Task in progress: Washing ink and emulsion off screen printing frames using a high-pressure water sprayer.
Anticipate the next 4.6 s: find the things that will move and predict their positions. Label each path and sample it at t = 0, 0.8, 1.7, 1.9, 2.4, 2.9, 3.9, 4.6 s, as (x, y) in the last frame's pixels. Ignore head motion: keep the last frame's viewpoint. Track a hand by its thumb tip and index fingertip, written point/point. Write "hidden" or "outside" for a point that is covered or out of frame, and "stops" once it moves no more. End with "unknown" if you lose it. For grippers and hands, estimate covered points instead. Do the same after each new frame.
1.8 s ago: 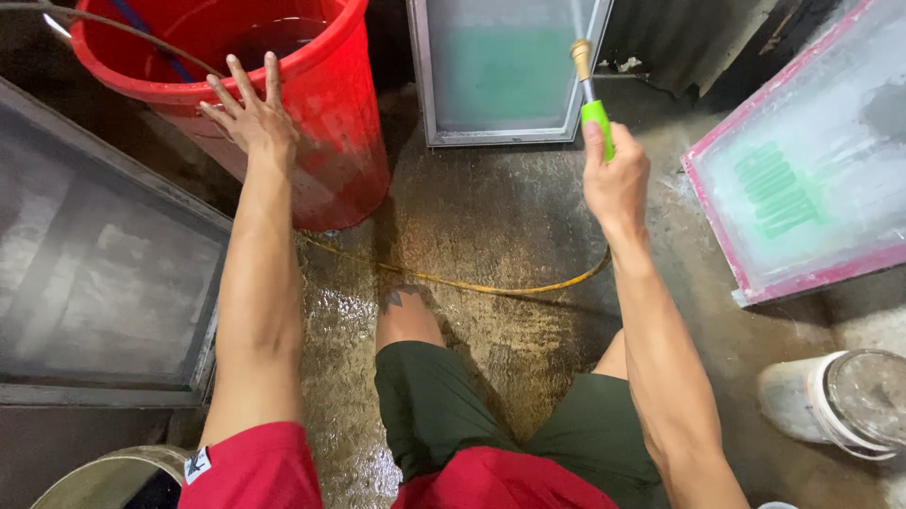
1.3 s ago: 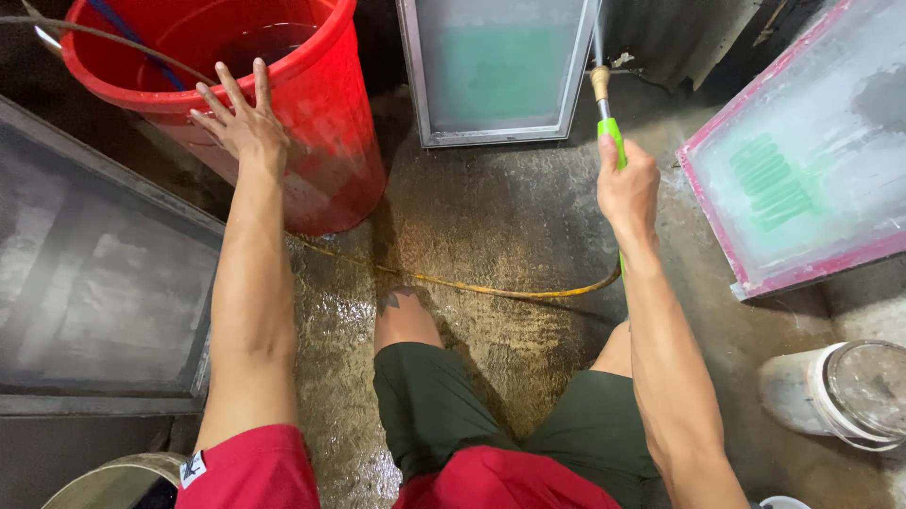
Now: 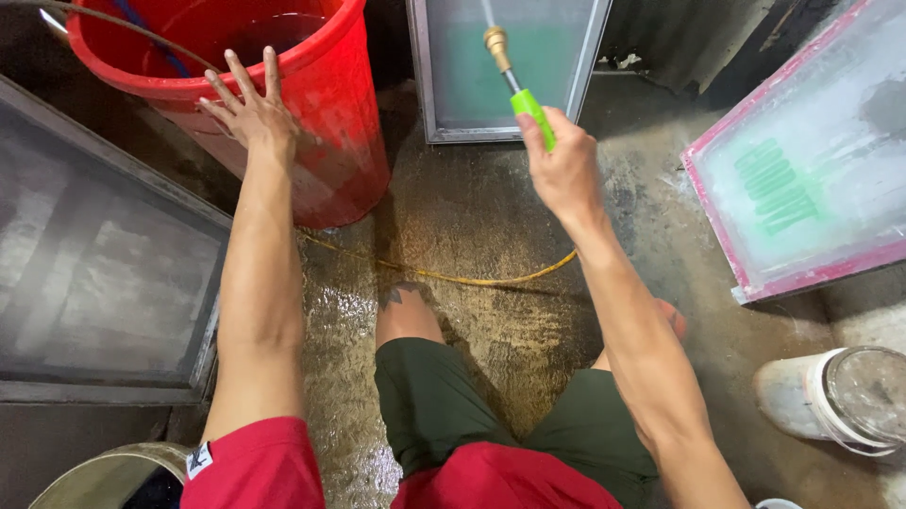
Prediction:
green-handled spray wand with brass nozzle: (537, 120) (504, 190) (531, 230) (552, 225) (587, 213) (612, 181) (677, 81) (663, 101)
left hand: (295, 124)/(264, 49) (296, 119)/(264, 49) (289, 115)/(263, 47) (293, 120)/(264, 47) (301, 125)/(264, 48) (293, 124)/(263, 47) (315, 129)/(264, 47) (290, 120)/(265, 48)
right hand: (519, 119)/(522, 121) (490, 192)/(501, 212) (517, 229)/(531, 242) (540, 224)/(552, 244) (576, 208)/(587, 233) (602, 179)/(604, 202) (667, 65)/(674, 115) (653, 89)/(665, 136)

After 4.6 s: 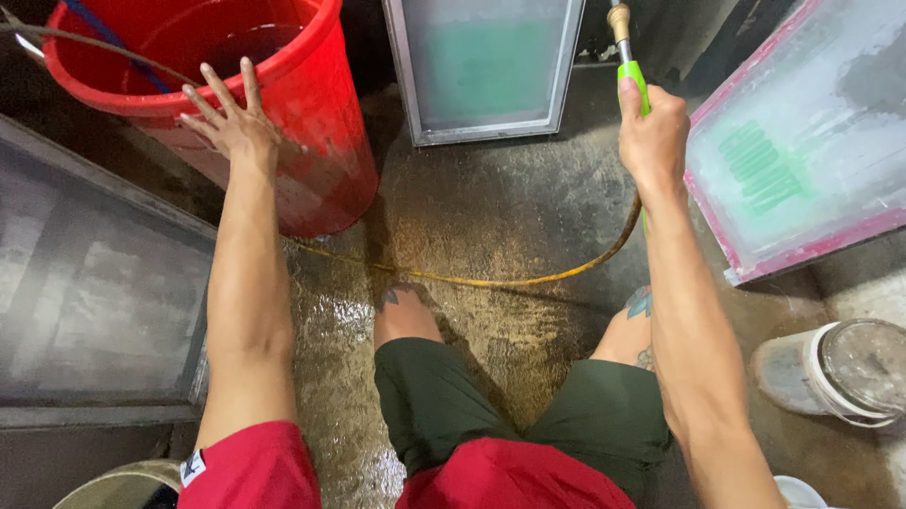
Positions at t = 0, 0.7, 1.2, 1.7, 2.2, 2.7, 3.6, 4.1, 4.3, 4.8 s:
green-handled spray wand with brass nozzle: (637, 89) (618, 139) (604, 177) (622, 135) (605, 143) (614, 101) (557, 124) (516, 116) (509, 116) (499, 137)
left hand: (272, 131)/(241, 60) (278, 128)/(241, 58) (300, 135)/(240, 59) (290, 131)/(240, 60) (290, 130)/(240, 59) (296, 135)/(241, 59) (304, 142)/(242, 60) (284, 130)/(242, 62) (275, 124)/(242, 61) (293, 134)/(244, 61)
right hand: (627, 78)/(642, 124) (610, 130)/(619, 167) (595, 172)/(603, 202) (615, 126)/(622, 162) (594, 138)/(597, 174) (606, 89)/(618, 129) (544, 118)/(556, 147) (501, 113)/(529, 142) (492, 113)/(521, 140) (481, 130)/(512, 160)

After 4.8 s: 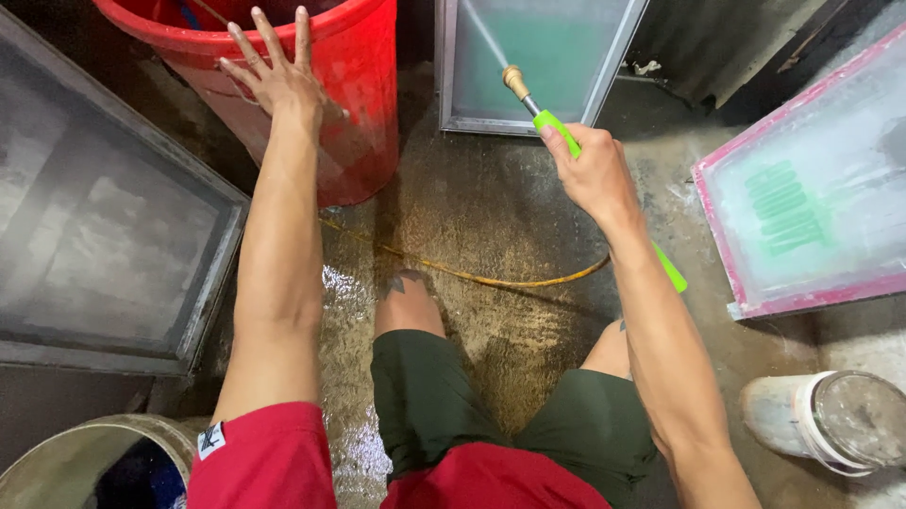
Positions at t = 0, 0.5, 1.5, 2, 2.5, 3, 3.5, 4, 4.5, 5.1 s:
green-handled spray wand with brass nozzle: (561, 136) (546, 167) (582, 125) (589, 142) (569, 191) (612, 131) (590, 140) (585, 148) (597, 173) (615, 190)
left hand: (334, 96)/(298, 9) (345, 103)/(298, 8) (337, 96)/(294, 7) (324, 88)/(294, 8) (329, 86)/(293, 7) (319, 85)/(292, 6) (328, 92)/(293, 7) (336, 100)/(294, 7) (331, 88)/(294, 6) (335, 98)/(295, 9)
right hand: (543, 126)/(569, 162) (528, 160)/(553, 192) (566, 119)/(583, 152) (572, 135)/(582, 166) (556, 189)/(571, 215) (597, 122)/(609, 157) (576, 135)/(578, 145) (571, 145)/(567, 148) (586, 166)/(588, 190) (607, 183)/(603, 211)

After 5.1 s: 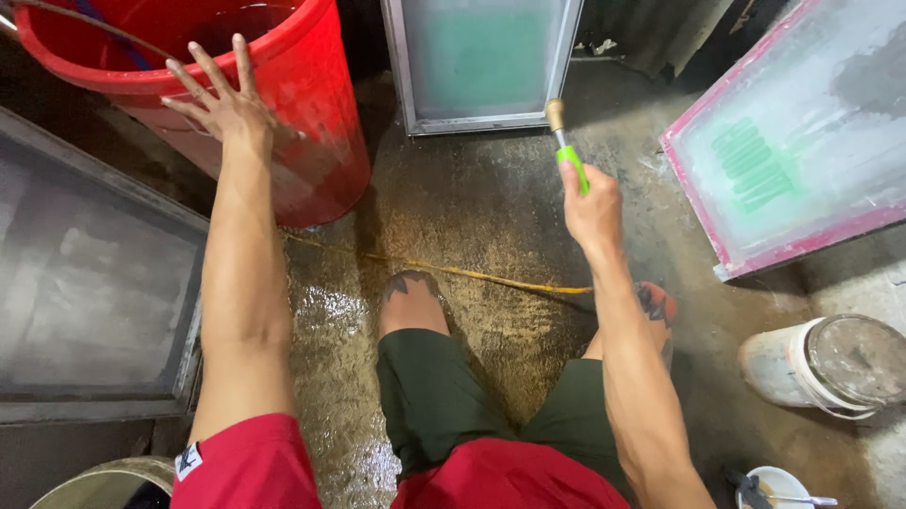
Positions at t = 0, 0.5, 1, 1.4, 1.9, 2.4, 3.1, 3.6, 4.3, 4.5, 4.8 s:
green-handled spray wand with brass nozzle: (573, 170) (587, 170) (595, 168) (591, 173) (559, 187) (535, 204) (527, 217) (525, 225) (538, 233) (551, 228) (567, 221)
right hand: (564, 164)/(565, 191) (580, 162)/(586, 194) (587, 159)/(591, 193) (582, 168)/(579, 189) (549, 185)/(553, 205) (522, 201)/(533, 221) (514, 213)/(529, 235) (513, 222)/(526, 243) (526, 230)/(541, 254) (540, 221)/(559, 247) (556, 215)/(570, 241)

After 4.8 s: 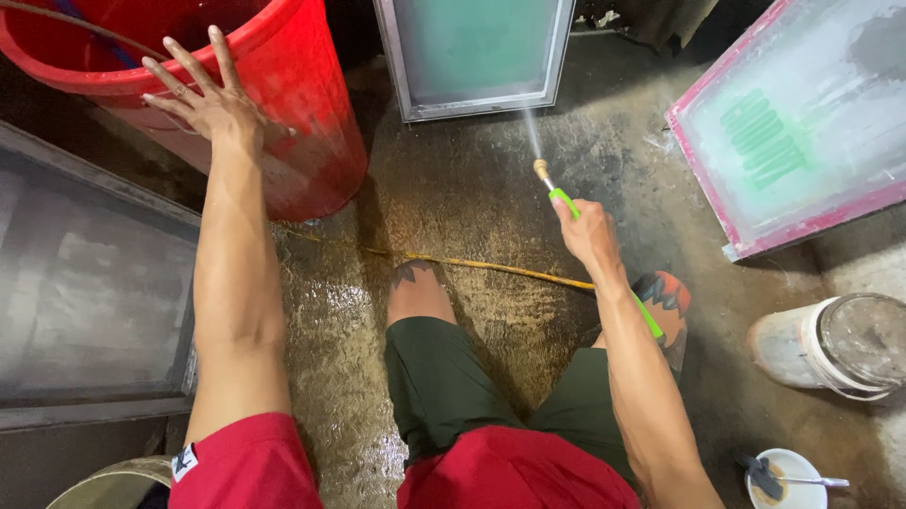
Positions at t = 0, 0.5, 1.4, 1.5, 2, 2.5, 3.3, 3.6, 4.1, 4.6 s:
green-handled spray wand with brass nozzle: (566, 206) (593, 187) (523, 220) (513, 221) (500, 196) (505, 133) (615, 78) (648, 96) (627, 153) (613, 188)
left hand: (279, 116)/(209, 29) (293, 126)/(208, 28) (271, 115)/(207, 29) (286, 118)/(207, 29) (287, 123)/(206, 29) (289, 127)/(208, 31) (287, 118)/(208, 30) (253, 111)/(209, 30) (289, 123)/(207, 31) (290, 122)/(204, 31)
right hand: (555, 201)/(570, 227) (584, 182)/(590, 211) (510, 219)/(518, 238) (501, 220)/(511, 238) (488, 198)/(492, 197) (486, 132)/(492, 132) (601, 69)/(593, 93) (642, 82)/(646, 132) (618, 140)/(626, 181) (603, 176)/(619, 212)

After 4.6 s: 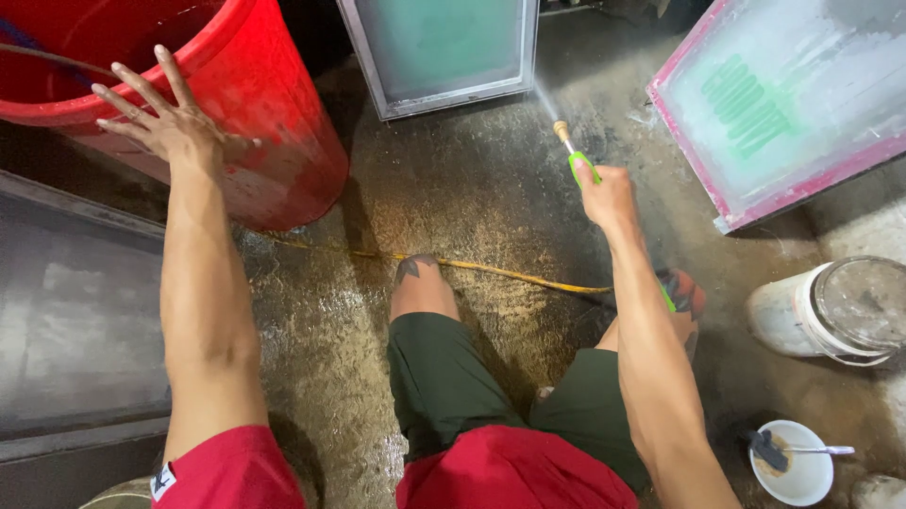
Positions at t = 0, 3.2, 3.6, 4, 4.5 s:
green-handled spray wand with brass nozzle: (586, 171) (508, 142) (417, 155) (455, 74) (584, 146)
right hand: (575, 159)/(594, 194) (496, 143)/(510, 155) (400, 157)/(426, 164) (431, 76)/(455, 85) (577, 136)/(574, 151)

